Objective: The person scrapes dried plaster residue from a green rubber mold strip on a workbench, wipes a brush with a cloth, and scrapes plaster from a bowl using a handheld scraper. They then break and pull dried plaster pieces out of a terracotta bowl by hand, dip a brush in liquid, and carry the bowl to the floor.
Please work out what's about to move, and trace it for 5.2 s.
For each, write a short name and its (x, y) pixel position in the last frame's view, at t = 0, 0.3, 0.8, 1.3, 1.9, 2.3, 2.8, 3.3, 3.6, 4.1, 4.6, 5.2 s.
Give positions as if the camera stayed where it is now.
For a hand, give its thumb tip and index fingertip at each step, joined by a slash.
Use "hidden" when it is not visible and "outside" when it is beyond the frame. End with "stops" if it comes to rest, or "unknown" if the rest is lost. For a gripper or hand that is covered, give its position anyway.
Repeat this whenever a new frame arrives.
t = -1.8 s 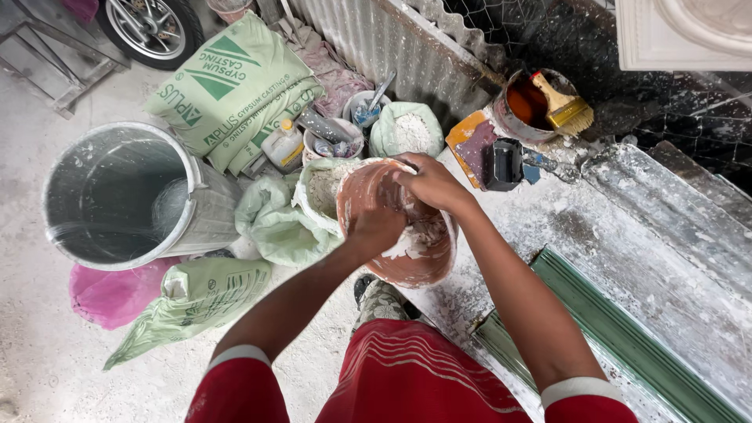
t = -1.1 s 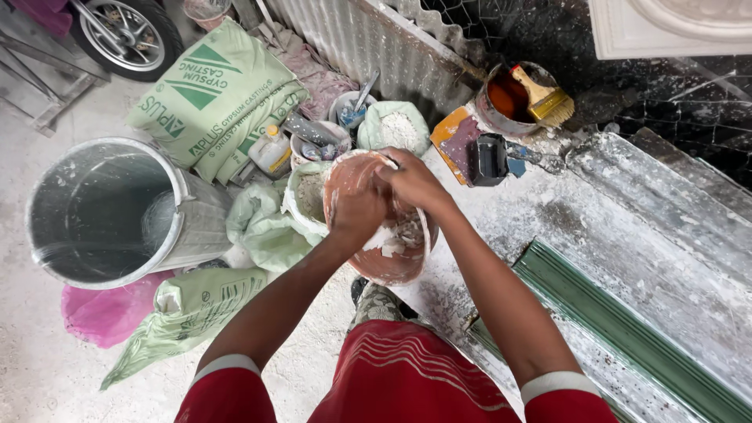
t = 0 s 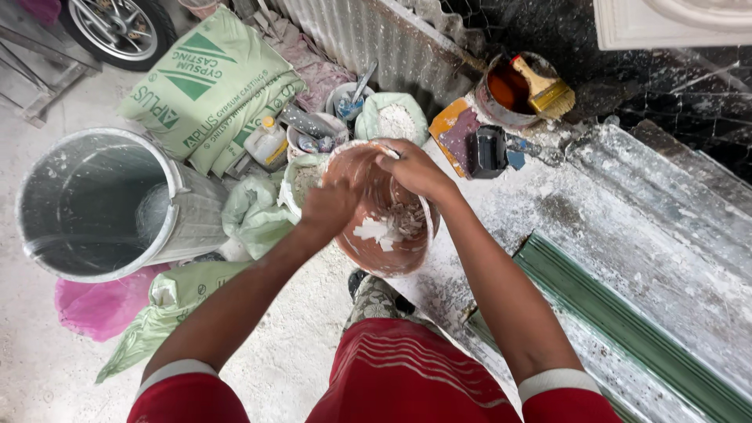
terracotta-colored bowl: (378, 209) (381, 210) (380, 214) (379, 220) (400, 226) (420, 234) (413, 230) (426, 228) (426, 226) (420, 223) (395, 230) (389, 230)
purple-handled scraper: (358, 179) (351, 170) (380, 219) (411, 270) (438, 273) (422, 275) (450, 272) (454, 263) (457, 248) (425, 217) hidden hidden
left hand: (343, 198)/(350, 186) (328, 189)/(348, 163) (392, 264)/(389, 249) (390, 293)/(390, 283) (415, 310)/(412, 278) (436, 319)/(433, 290) (437, 300)/(431, 284) (456, 283)/(455, 283) (463, 266)/(462, 275) (432, 220)/(439, 227) (412, 250)/(406, 250) (393, 226)/(382, 225)
right hand: (379, 158)/(379, 143) (379, 159)/(381, 143) (385, 167)/(383, 151) (389, 181)/(389, 160) (434, 201)/(433, 181) (468, 220)/(470, 195) (467, 218)/(468, 192) (494, 203)/(483, 194) (494, 195)/(480, 189) (472, 190)/(465, 179) (419, 198)/(412, 185) (404, 198)/(402, 183)

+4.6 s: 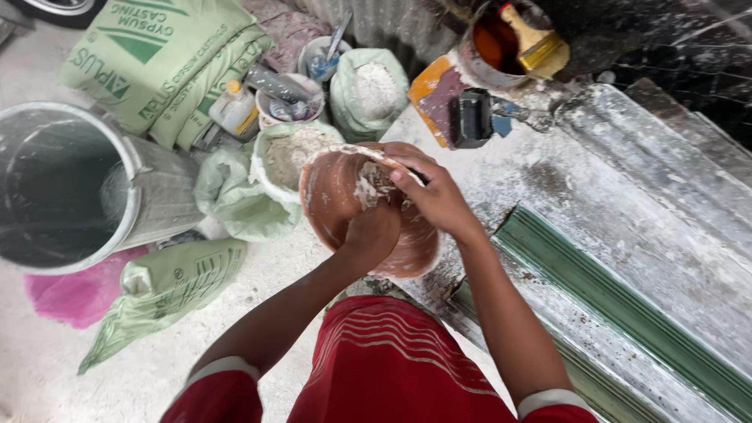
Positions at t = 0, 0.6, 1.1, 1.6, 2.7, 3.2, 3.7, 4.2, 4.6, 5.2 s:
terracotta-colored bowl: (371, 210) (365, 211) (368, 200) (436, 206) (427, 250) (296, 201) (291, 153) (317, 116) (325, 117) (392, 166)
purple-handled scraper: hidden hidden (357, 169) (326, 154) (443, 109) stops
left hand: (393, 226)/(387, 225) (372, 201)/(360, 199) (354, 183)/(349, 168) (322, 177)/(324, 168) (393, 181)/(412, 187) (229, 182)/(257, 187) (202, 151)/(226, 153) (229, 152)/(164, 57) (294, 124)/(279, 82) (314, 102)/(344, 110)
right hand: (396, 175)/(389, 159) (379, 176)/(377, 158) (404, 158)/(399, 144) (490, 210)/(504, 197) (475, 287)/(477, 282) (379, 146)/(365, 143) (371, 142)/(347, 145) (360, 138)/(341, 127) (388, 148)/(371, 137) (452, 200)/(450, 185)

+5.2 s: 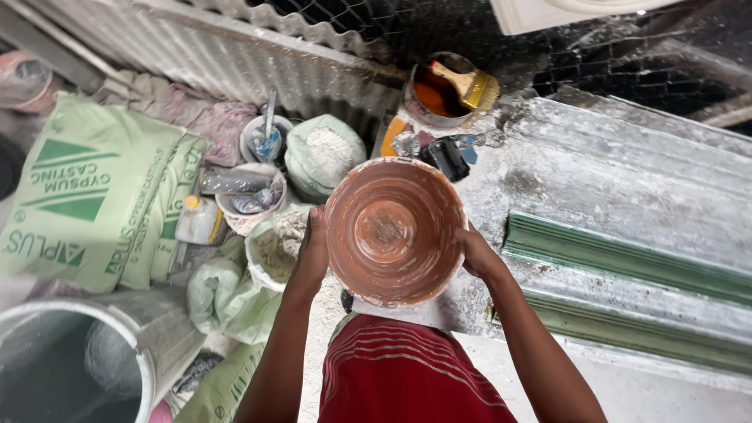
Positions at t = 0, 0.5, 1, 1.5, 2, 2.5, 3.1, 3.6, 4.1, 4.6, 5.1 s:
terracotta-colored bowl: (394, 231) (432, 254) (420, 277) (425, 273) (425, 258) (405, 256) (394, 262) (384, 259) (385, 255) (383, 250) (401, 252)
wide yellow paintbrush: (466, 85) (466, 85) (458, 76) (452, 71) (420, 63) (389, 232) (379, 274) (374, 297) (388, 295) (402, 294) (386, 274)
left hand: (312, 212)/(333, 202) (442, 100)/(428, 96) (470, 66)/(462, 72) (456, 80)/(452, 82) (418, 54)/(410, 38) (409, 237)/(410, 211) (381, 254)/(374, 245) (377, 282)/(369, 275) (406, 251)/(392, 250) (398, 282)/(390, 276) (404, 274)/(396, 268)
right hand: (452, 235)/(443, 221) (487, 269)/(486, 245) (480, 293)/(477, 277) (484, 288)/(485, 270) (475, 286)/(461, 288) (456, 280)/(456, 266) (437, 305)/(448, 258) (430, 302)/(439, 257) (433, 300)/(442, 247) (431, 297)/(443, 254) (451, 296)/(453, 242)

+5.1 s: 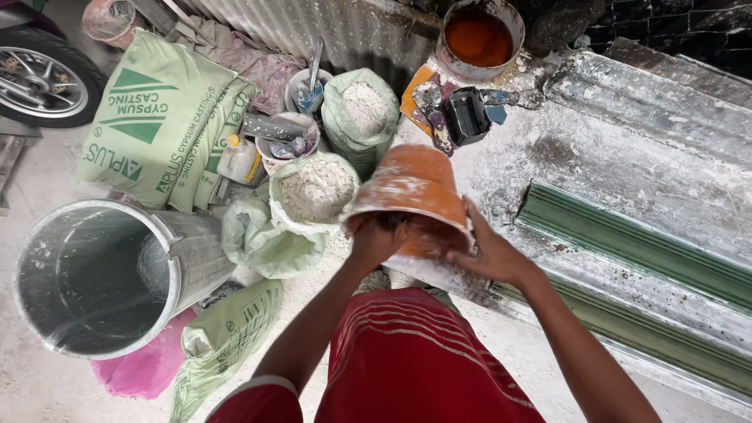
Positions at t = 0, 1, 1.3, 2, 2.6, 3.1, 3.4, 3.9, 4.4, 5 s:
wide yellow paintbrush: (392, 223) (370, 225) (402, 241) (389, 223) (409, 265) (408, 226) (401, 232) (394, 258) (402, 231) (391, 252)
left hand: (412, 228)/(406, 222) (388, 233)/(386, 220) (416, 248)/(416, 230) (399, 219)/(393, 213) (423, 260)/(422, 240) (421, 221)/(417, 209) (405, 227)/(400, 216) (404, 250)/(405, 234) (419, 232)/(420, 223) (410, 262)/(406, 249)
right hand: (452, 253)/(465, 199) (440, 260)/(463, 218) (442, 253)/(453, 212) (441, 264)/(467, 221) (440, 265)/(464, 218) (438, 269)/(464, 235) (438, 272)/(437, 266) (424, 266)/(424, 254) (421, 280)/(432, 261) (425, 275)/(430, 256)

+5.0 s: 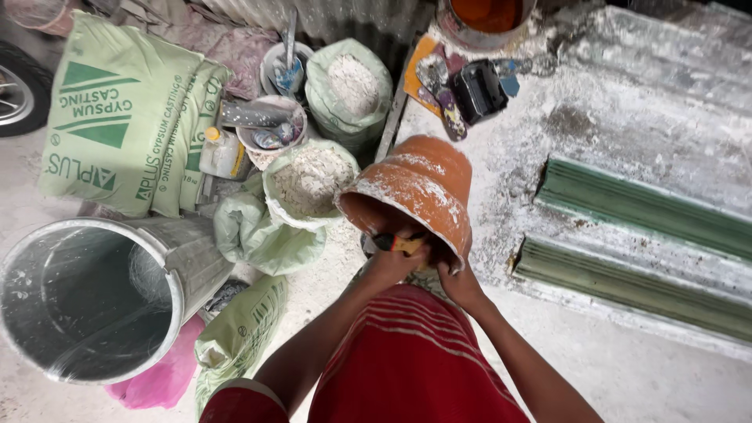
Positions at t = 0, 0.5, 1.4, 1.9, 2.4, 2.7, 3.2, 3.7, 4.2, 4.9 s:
terracotta-colored bowl: (410, 200) (432, 195) (395, 215) (409, 223) (484, 211) (477, 224) (467, 221) (472, 219) (593, 326) outside
wide yellow paintbrush: (407, 244) (413, 191) (409, 242) (423, 242) (462, 21) outside outside outside outside hidden
left hand: (426, 252)/(420, 238) (415, 202)/(412, 173) (411, 219)/(414, 215) (441, 235)/(441, 221) (468, 28)/(473, 35) outside (480, 13)/(468, 11) (417, 180)/(422, 181) (583, 269)/(578, 265) outside
right hand: (441, 261)/(443, 241) (489, 207)/(500, 154) (423, 192)/(401, 149) (442, 185)/(439, 158) (564, 206)/(557, 197) (553, 216)/(544, 210) (539, 220)/(537, 210) (514, 259)/(512, 243) (600, 381)/(608, 358) outside

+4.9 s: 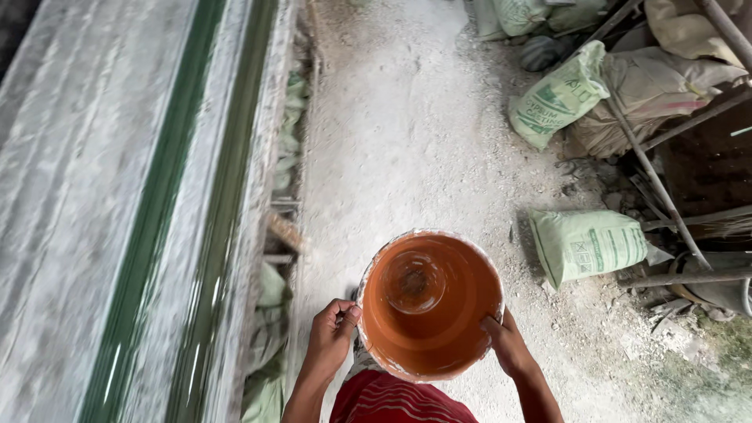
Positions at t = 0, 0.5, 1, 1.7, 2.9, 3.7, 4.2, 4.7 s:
terracotta-colored bowl: (429, 305) (451, 146) (444, 18) outside outside outside outside outside
left hand: (358, 308)/(362, 312) (390, 116)/(390, 124) (393, 6)/(394, 14) outside outside outside outside outside
right hand: (485, 322)/(482, 300) (495, 178)/(491, 175) (482, 32)/(475, 32) outside outside outside outside outside

